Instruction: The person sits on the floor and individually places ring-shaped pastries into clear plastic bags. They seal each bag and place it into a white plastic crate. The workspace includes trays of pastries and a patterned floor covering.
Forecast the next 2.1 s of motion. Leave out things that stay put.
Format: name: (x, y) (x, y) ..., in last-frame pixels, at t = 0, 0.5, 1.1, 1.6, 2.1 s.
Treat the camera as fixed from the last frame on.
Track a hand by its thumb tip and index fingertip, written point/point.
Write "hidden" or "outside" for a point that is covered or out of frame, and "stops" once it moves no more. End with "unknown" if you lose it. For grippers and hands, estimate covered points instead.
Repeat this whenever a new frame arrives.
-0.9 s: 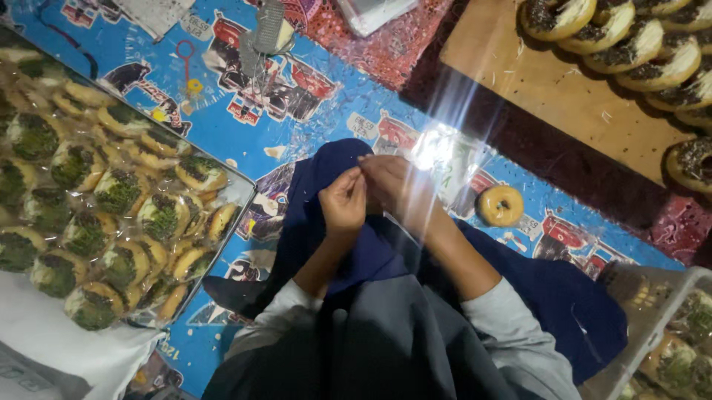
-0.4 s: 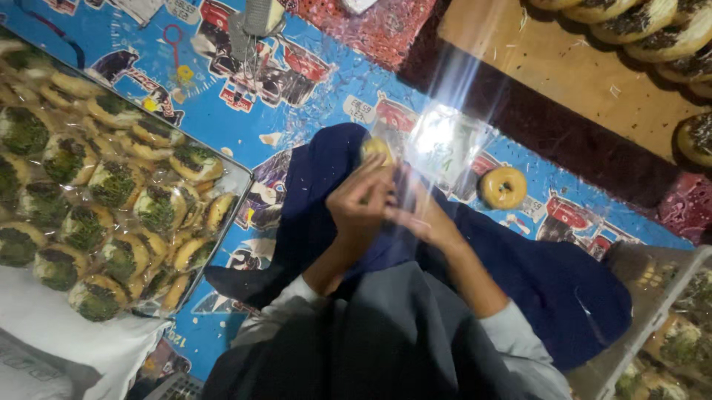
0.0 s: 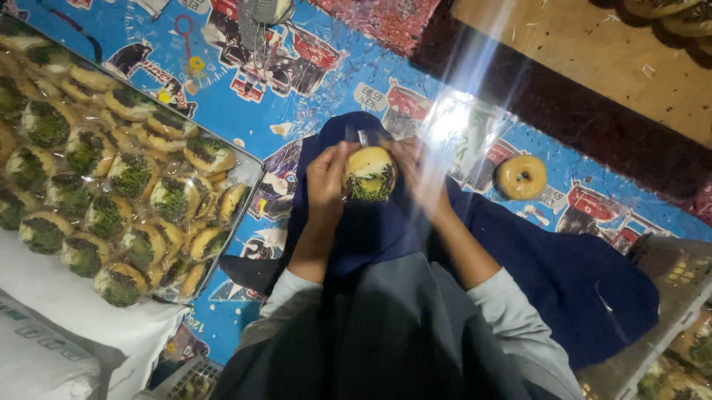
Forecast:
green-topped ring pastry in clear bag: (369, 174) (376, 164) (534, 168) (532, 168) (662, 370)
golden ring pastry in clear bag: (522, 177) (522, 177) hidden hidden outside
left hand: (337, 146)/(354, 147) (349, 170)/(347, 182) (502, 163)/(488, 166) (529, 175)/(514, 146) (624, 370)/(668, 393)
right hand: (402, 154)/(391, 143) (406, 164)/(408, 175) (546, 164)/(543, 170) (597, 162)/(587, 167) outside

